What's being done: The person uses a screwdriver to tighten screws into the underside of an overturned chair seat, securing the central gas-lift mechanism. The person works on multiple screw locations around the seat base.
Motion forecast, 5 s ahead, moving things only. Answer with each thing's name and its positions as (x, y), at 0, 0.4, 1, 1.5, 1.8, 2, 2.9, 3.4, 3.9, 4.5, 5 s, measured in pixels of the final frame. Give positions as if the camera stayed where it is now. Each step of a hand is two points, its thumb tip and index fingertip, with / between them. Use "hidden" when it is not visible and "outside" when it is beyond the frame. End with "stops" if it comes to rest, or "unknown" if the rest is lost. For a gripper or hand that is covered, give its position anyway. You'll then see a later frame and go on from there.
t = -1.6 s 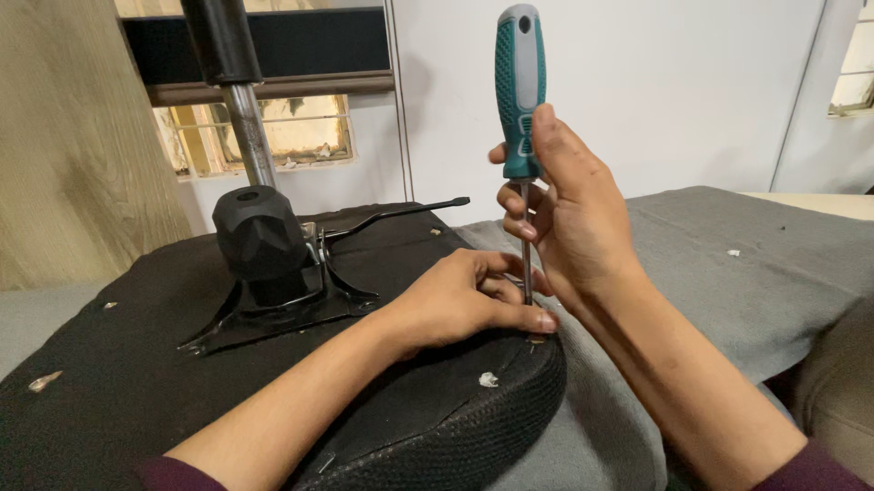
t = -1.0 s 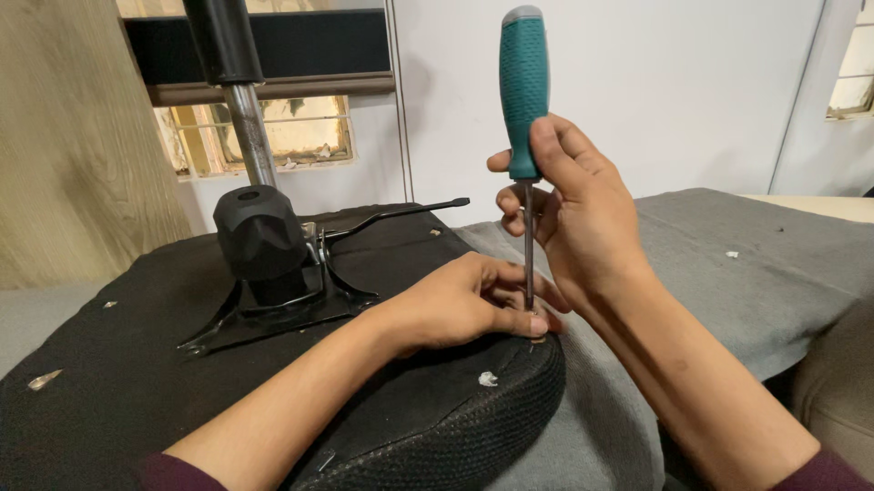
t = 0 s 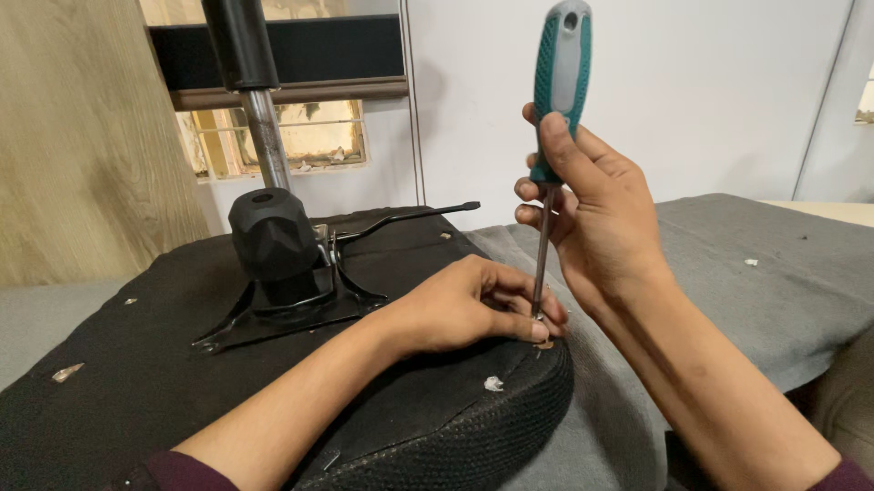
teal and gray screwdriver: (552, 153) (553, 158) (591, 171) (539, 245) (557, 238) (579, 237) (566, 193) (544, 205) (540, 204) (544, 210) (539, 205)
small metal screw: (539, 321) (543, 332) (490, 269) (491, 267) (513, 250) (546, 252) hidden hidden hidden hidden hidden
left hand: (550, 337)/(564, 321) (543, 320)/(518, 316) (493, 268)/(488, 255) (488, 249)/(485, 261) (498, 260)/(497, 249) (511, 279)/(501, 258) (555, 327)/(565, 326) (549, 320)/(560, 322) (552, 314)/(562, 313) (556, 321)/(563, 311) (552, 323)/(542, 321)
right hand: (556, 118)/(521, 120) (580, 107)/(519, 108) (546, 159)/(548, 163) (500, 274)/(502, 265) (533, 269)/(532, 264) (556, 266)/(560, 263) (572, 158)/(536, 158) (575, 185)/(523, 212) (565, 192)/(538, 214) (577, 196)/(529, 208) (579, 205)/(539, 195)

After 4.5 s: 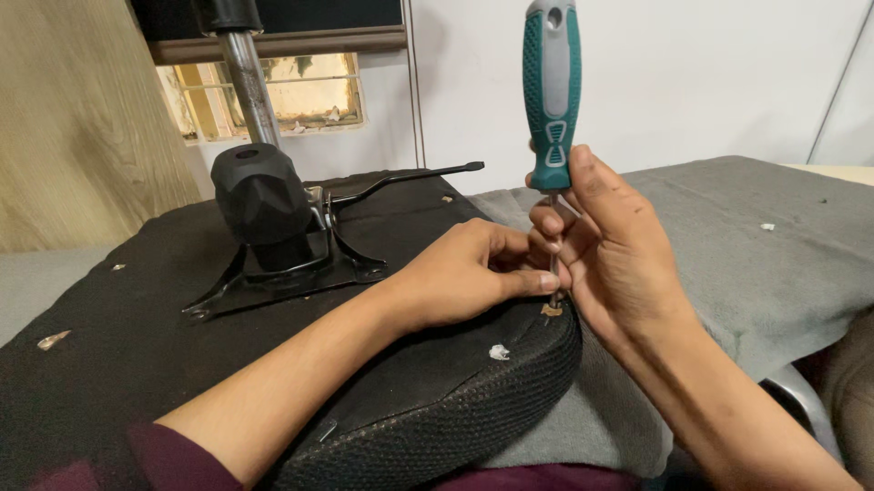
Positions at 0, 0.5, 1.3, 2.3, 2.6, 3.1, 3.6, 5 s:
teal and gray screwdriver: (552, 161) (546, 156) (553, 142) (547, 151) (539, 153) (551, 153) (565, 152) (566, 149)
left hand: (560, 281)/(567, 272) (556, 284)/(544, 282) (554, 242)/(559, 232) (538, 219)/(548, 214) (544, 223)/(546, 229) (543, 218)/(559, 213) (549, 216)/(572, 217) (556, 213)/(571, 223)
right hand: (589, 144)/(535, 160) (589, 154)/(545, 146) (581, 127)/(551, 141) (543, 163)/(549, 159) (581, 144)/(543, 139) (580, 144)/(553, 136) (591, 139)/(554, 161) (597, 143)/(553, 157)

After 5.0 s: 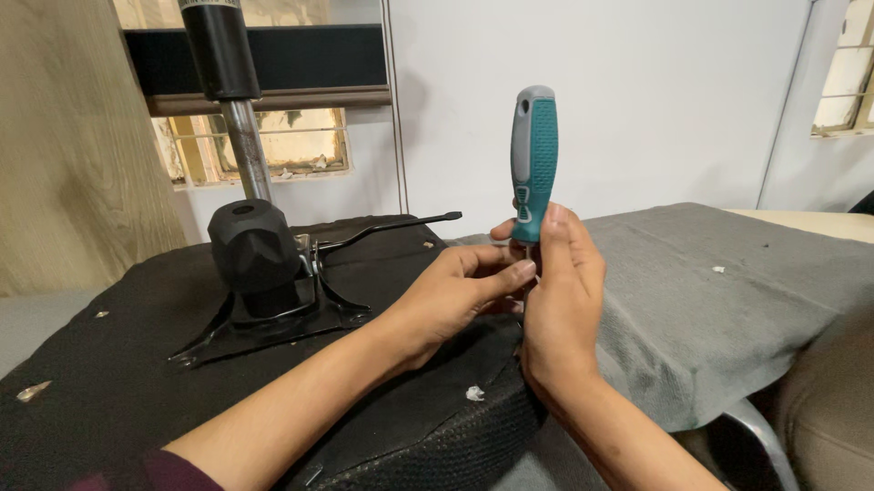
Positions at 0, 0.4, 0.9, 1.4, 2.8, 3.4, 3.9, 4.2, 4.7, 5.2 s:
left hand: (524, 268)/(539, 276) (522, 272)/(530, 274) (513, 274)/(531, 264) (515, 264)/(535, 262) (531, 259)/(541, 278) (525, 262)/(548, 264) (522, 269)/(542, 265) (516, 273)/(532, 265) (512, 275)/(523, 264) (516, 273)/(534, 259)
right hand: (555, 211)/(520, 220) (539, 210)/(539, 198) (525, 217)/(530, 207) (537, 207)/(509, 213) (539, 213)/(517, 223) (558, 212)/(522, 204) (547, 214)/(516, 207) (526, 210)/(517, 213) (523, 212)/(498, 215) (537, 208)/(500, 210)

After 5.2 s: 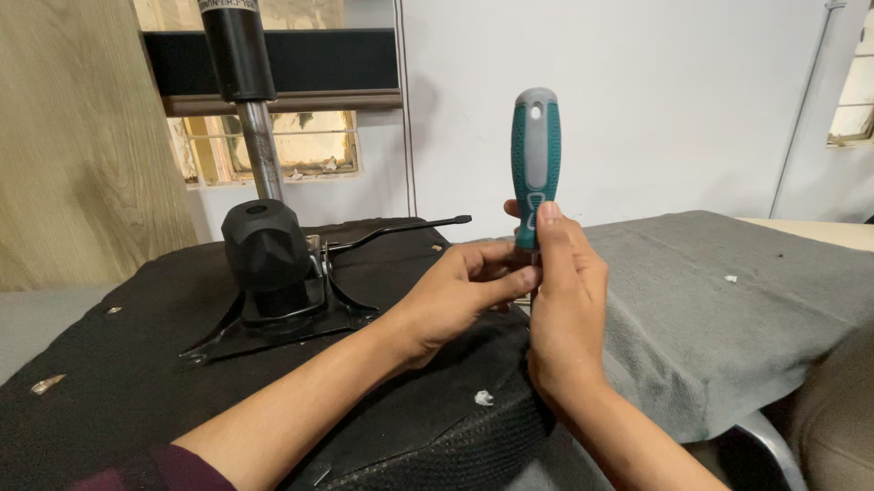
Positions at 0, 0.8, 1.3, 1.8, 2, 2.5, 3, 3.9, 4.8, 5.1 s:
left hand: (528, 277)/(546, 263) (528, 284)/(544, 283) (533, 281)/(544, 276) (531, 277)/(538, 292) (535, 284)/(539, 293) (528, 281)/(537, 285) (527, 283)/(529, 283) (532, 294)/(538, 295) stops
right hand: (552, 212)/(514, 213) (516, 232)/(511, 217) (510, 231)/(520, 215) (525, 226)/(529, 205) (547, 225)/(536, 201) (534, 227)/(510, 222) (528, 225)/(510, 221) (555, 223)/(532, 204) (537, 222)/(516, 223) (564, 218)/(533, 232)

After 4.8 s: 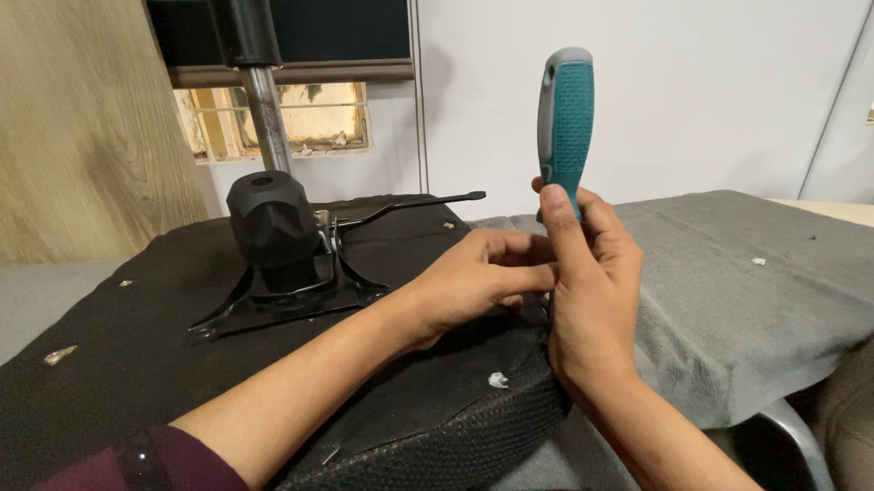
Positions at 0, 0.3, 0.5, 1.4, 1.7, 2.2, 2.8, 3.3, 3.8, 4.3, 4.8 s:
teal and gray screwdriver: (560, 196) (562, 199) (558, 200) (569, 198) (571, 199) (564, 202) (580, 203) (571, 202) (548, 198) (541, 198) (531, 204)
left hand: (554, 276)/(563, 271) (556, 271)/(558, 270) (560, 268)/(560, 270) (556, 266)/(560, 261) (553, 271)/(563, 261) (557, 276)/(564, 272) (555, 272)/(563, 264) (551, 270)/(555, 266) (549, 256)/(559, 253) (547, 250)/(564, 257) (543, 267)/(543, 264)
right hand: (559, 195)/(536, 197) (589, 190)/(554, 206) (563, 194)/(563, 184) (557, 208)/(564, 199) (574, 199)/(562, 184) (586, 202)/(571, 193) (568, 198)/(565, 184) (562, 202)/(564, 188) (575, 196)/(544, 198) (565, 193)/(532, 205) (576, 194)/(538, 192)

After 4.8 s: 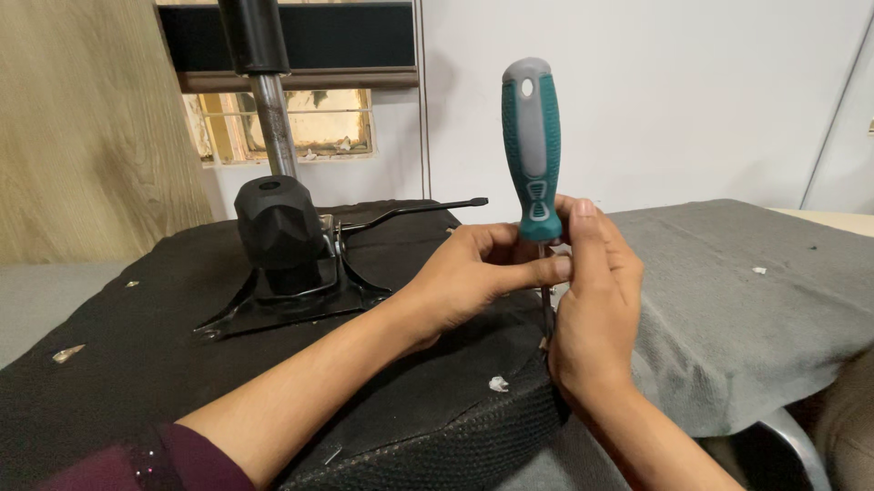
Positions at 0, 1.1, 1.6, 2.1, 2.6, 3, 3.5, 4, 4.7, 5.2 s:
teal and gray screwdriver: (538, 211) (562, 209) (551, 205) (494, 145) (243, 119) outside outside outside outside outside
left hand: (550, 274)/(549, 271) (548, 284)/(555, 269) (536, 292)/(558, 273) (490, 220)/(496, 225) (127, 178)/(138, 192) outside/(20, 311) outside outside outside outside
right hand: (583, 202)/(545, 200) (541, 215)/(549, 193) (548, 203)/(531, 200) (500, 139)/(477, 132) (238, 132)/(254, 79) outside/(7, 133) outside outside outside outside

